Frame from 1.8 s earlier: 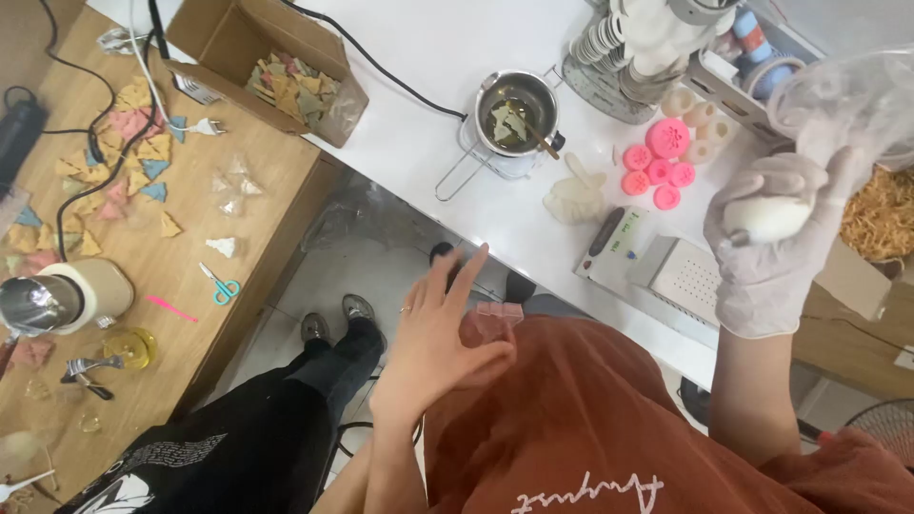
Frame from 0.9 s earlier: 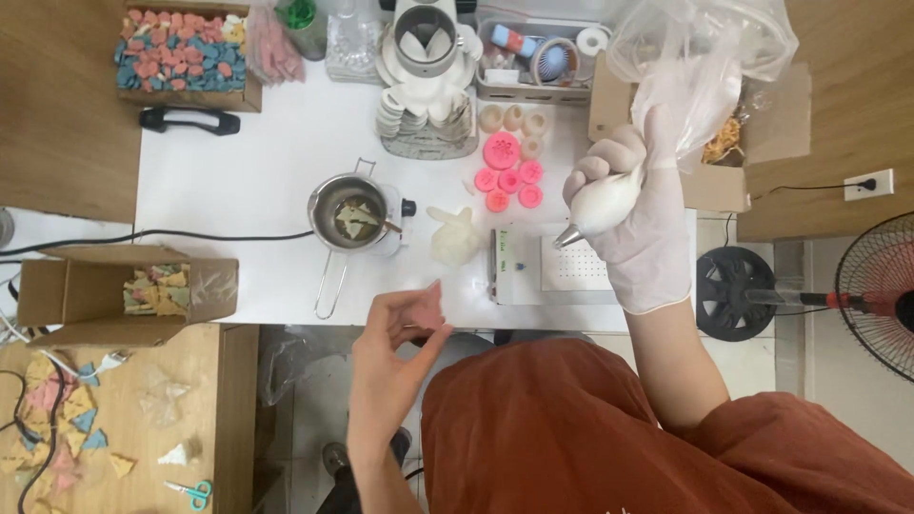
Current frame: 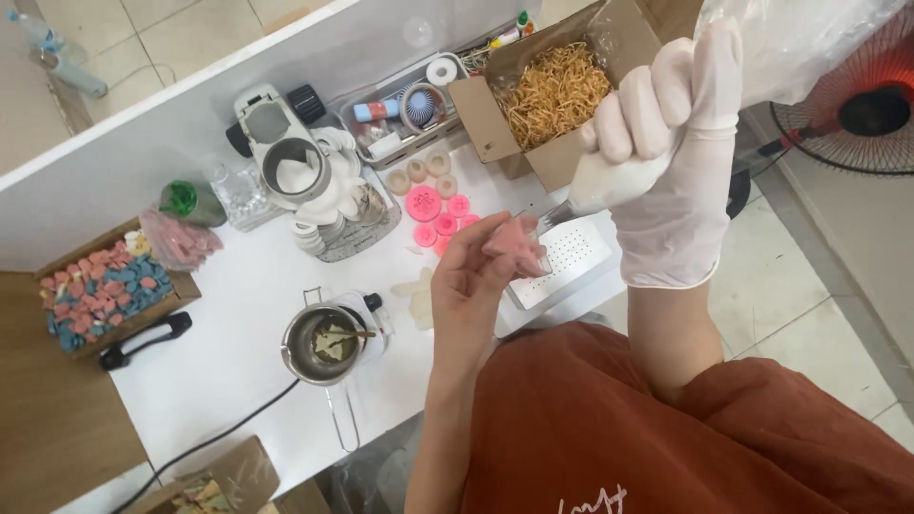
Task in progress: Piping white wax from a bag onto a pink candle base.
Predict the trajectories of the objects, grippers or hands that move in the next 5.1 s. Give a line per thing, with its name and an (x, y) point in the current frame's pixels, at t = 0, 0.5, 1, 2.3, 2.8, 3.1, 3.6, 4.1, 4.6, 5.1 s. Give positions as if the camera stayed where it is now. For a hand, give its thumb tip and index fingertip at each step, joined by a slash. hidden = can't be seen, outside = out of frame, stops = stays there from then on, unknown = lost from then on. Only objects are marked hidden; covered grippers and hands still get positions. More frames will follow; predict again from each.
piping bag of white wax: (614, 177) (567, 225) (564, 231) (566, 240) (565, 238) (563, 238) (561, 235) stops
pink triangular candle base: (514, 246) (511, 249) (526, 257) (532, 259) (532, 259) (530, 258) (528, 260) (526, 257) stops
left hand: (511, 259)/(507, 218) (505, 267)/(504, 211) (521, 277)/(514, 216) (529, 277)/(520, 215) (529, 278)/(518, 216) (529, 278)/(518, 216) (524, 276)/(517, 217) stops
right hand: (732, 43)/(685, 124) (699, 98)/(652, 175) (689, 106)/(650, 181) (658, 123)/(658, 208) (654, 120)/(660, 208) (651, 121)/(655, 195) (649, 129)/(647, 195) (652, 114)/(656, 189) (652, 120)/(664, 192) (646, 114)/(647, 186)

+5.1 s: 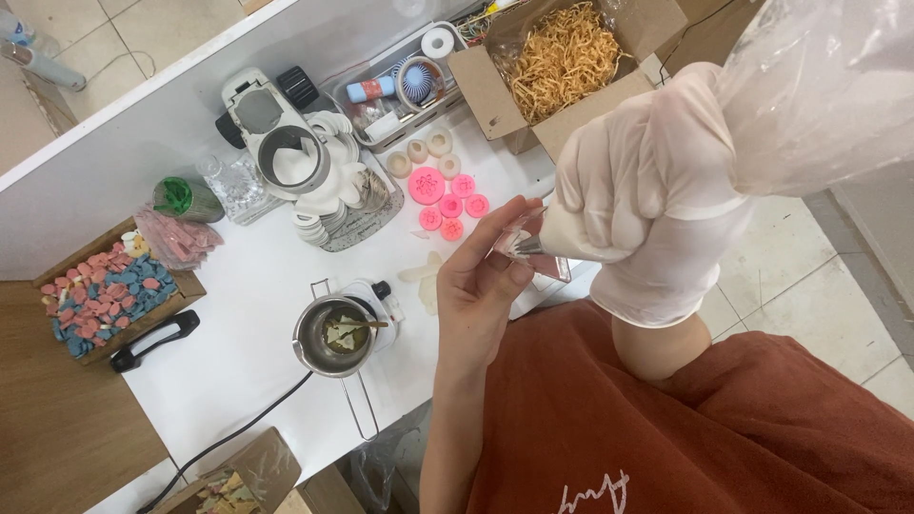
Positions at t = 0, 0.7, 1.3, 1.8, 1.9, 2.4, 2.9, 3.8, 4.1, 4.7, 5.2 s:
piping bag of white wax: (566, 234) (574, 226) (575, 226) (573, 228) (574, 228) (585, 223) (669, 181) (573, 220) (569, 219) (568, 219) (569, 212)
pink triangular candle base: (533, 248) (534, 244) (535, 245) (535, 246) (535, 247) (534, 242) (509, 236) (524, 239) stops
left hand: (532, 269)/(517, 203) (531, 265)/(517, 199) (533, 267)/(518, 201) (534, 267)/(519, 200) (534, 269)/(518, 203) (533, 266)/(518, 199) (497, 250)/(495, 196) (513, 265)/(502, 209) stops
right hand: (665, 98)/(667, 180) (680, 75)/(685, 177) (673, 93)/(692, 175) (680, 94)/(674, 177) (668, 101)/(677, 185) (677, 97)/(689, 182) (878, 30)/(797, 144) (639, 131)/(688, 223) (694, 130)/(679, 209) (672, 94)/(671, 199) (709, 117)/(669, 198)

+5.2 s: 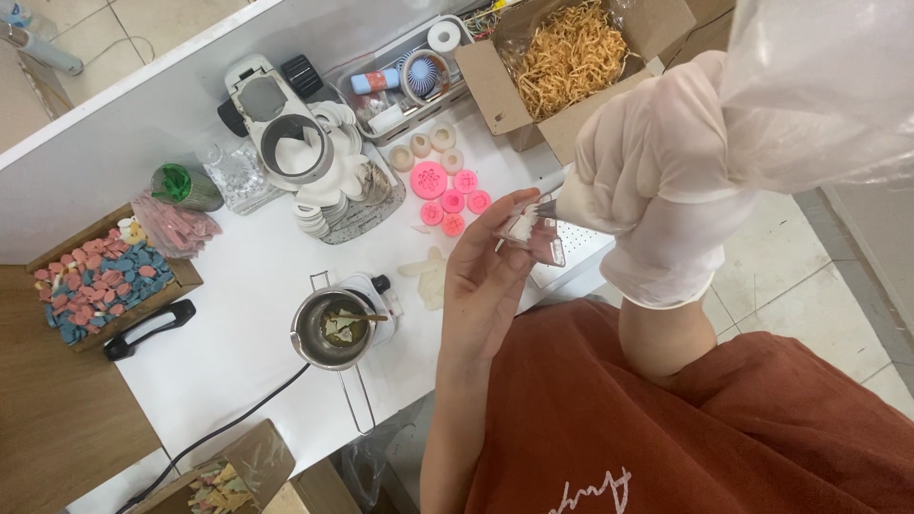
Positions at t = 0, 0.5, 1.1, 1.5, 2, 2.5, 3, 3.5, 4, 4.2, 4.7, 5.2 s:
piping bag of white wax: (578, 204) (579, 206) (576, 209) (576, 206) (588, 198) (587, 204) (611, 198) (655, 154) (646, 154) stops
pink triangular candle base: (531, 233) (530, 230) (530, 227) (533, 228) (534, 228) (533, 231) (528, 229) (506, 226) (510, 225) (512, 225) (519, 222) (520, 217)
left hand: (521, 257)/(510, 201) (520, 258)/(507, 200) (521, 252)/(508, 197) (522, 254)/(511, 197) (521, 253)/(510, 196) (521, 256)/(508, 200) (515, 251)/(501, 195) (494, 239)/(484, 185) (497, 240)/(489, 188) (501, 241)/(491, 187) (507, 242)/(496, 184) (500, 244)/(480, 188)
right hand: (724, 109)/(678, 192) (740, 110)/(663, 187) (708, 115)/(651, 189) (703, 111)/(656, 185) (698, 103)/(656, 173) (716, 95)/(677, 167) (753, 60)/(728, 165) (761, 18)/(739, 91) (723, 6)/(724, 101) (725, 7)/(726, 102) (732, 6)/(725, 103) (723, 9)/(719, 106)

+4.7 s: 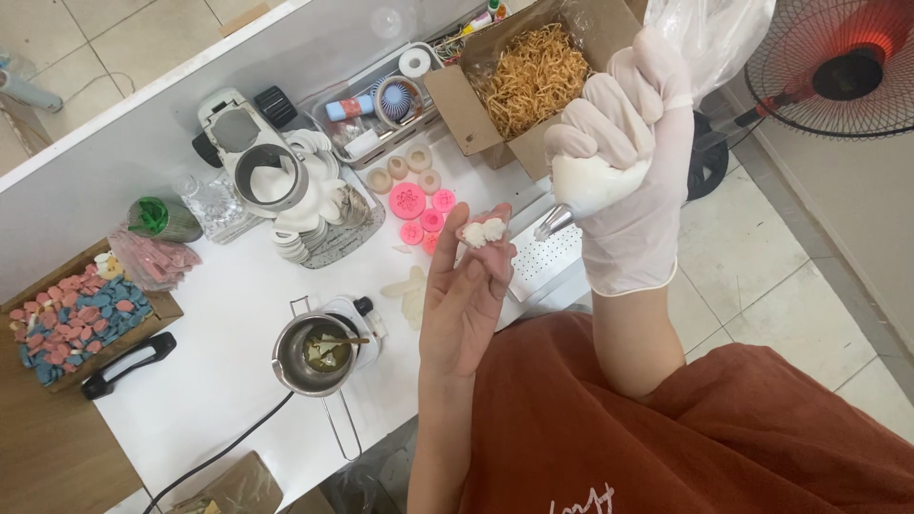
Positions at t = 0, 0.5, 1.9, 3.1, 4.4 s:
piping bag of white wax: (594, 183) (596, 179) (545, 220) (549, 224) (539, 219)
pink triangular candle base: (487, 243) (486, 238) (502, 242) (509, 243) (511, 241)
left hand: (475, 263)/(463, 207) (468, 265)/(448, 212) (479, 250)/(485, 222) (487, 252)/(488, 208) (494, 253)/(490, 208)
right hand: (659, 40)/(660, 127) (652, 43)/(656, 129) (607, 117)/(617, 200) (615, 163)/(591, 231) (659, 188)/(593, 205)

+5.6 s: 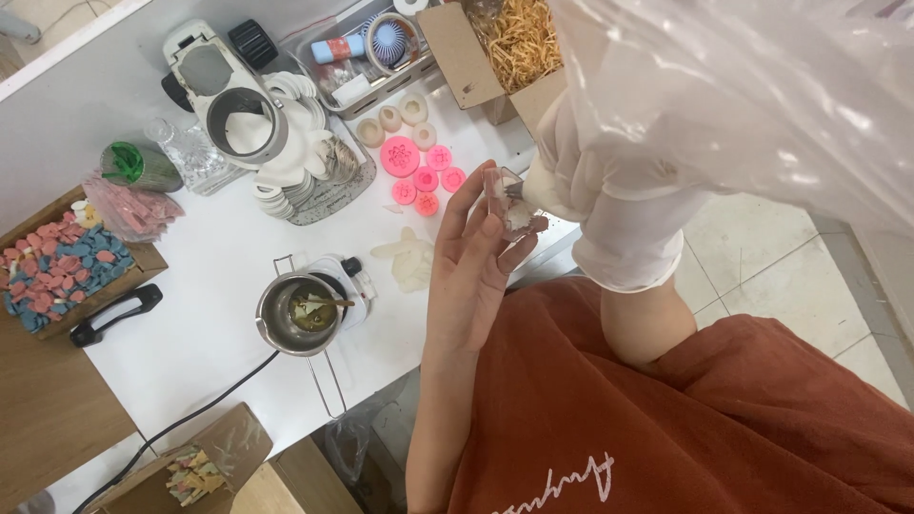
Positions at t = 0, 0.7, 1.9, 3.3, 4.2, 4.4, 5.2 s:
piping bag of white wax: (546, 187) (553, 187) (632, 147) (620, 181) (567, 200) (568, 199) (577, 190)
right hand: (693, 158)/(591, 194) (652, 116)/(618, 192) outside/(731, 84) (790, 33)/(738, 158) (649, 116)/(665, 192) (660, 112)/(668, 192) (723, 110)/(689, 190)

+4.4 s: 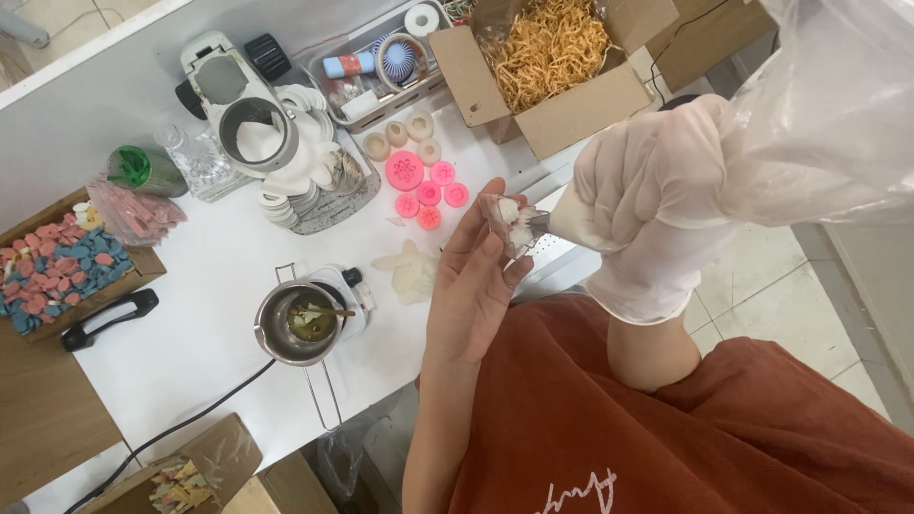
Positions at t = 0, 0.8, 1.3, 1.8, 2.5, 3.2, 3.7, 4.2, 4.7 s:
piping bag of white wax: (576, 218) (585, 211) (584, 220) (577, 224) (584, 215) (580, 213) (604, 210) (667, 180) (642, 163)
pink triangular candle base: (510, 226) (515, 229) (514, 228) (515, 227) (509, 223) (511, 223) (507, 222) (493, 222) (439, 231)
left hand: (492, 237)/(493, 187) (496, 240)/(499, 189) (494, 241)/(495, 191) (495, 238)/(496, 188) (491, 236)/(488, 184) (495, 240)/(493, 185) (484, 234)/(489, 184) (465, 233)/(488, 192) (427, 256)/(426, 220)
right hand: (667, 140)/(673, 215) (729, 141)/(693, 214) (678, 141)/(685, 214) (663, 138)/(690, 221) (684, 141)/(693, 217) (691, 124)/(683, 214) (743, 86)/(731, 175) (755, 47)/(740, 139) (676, 40)/(695, 122)

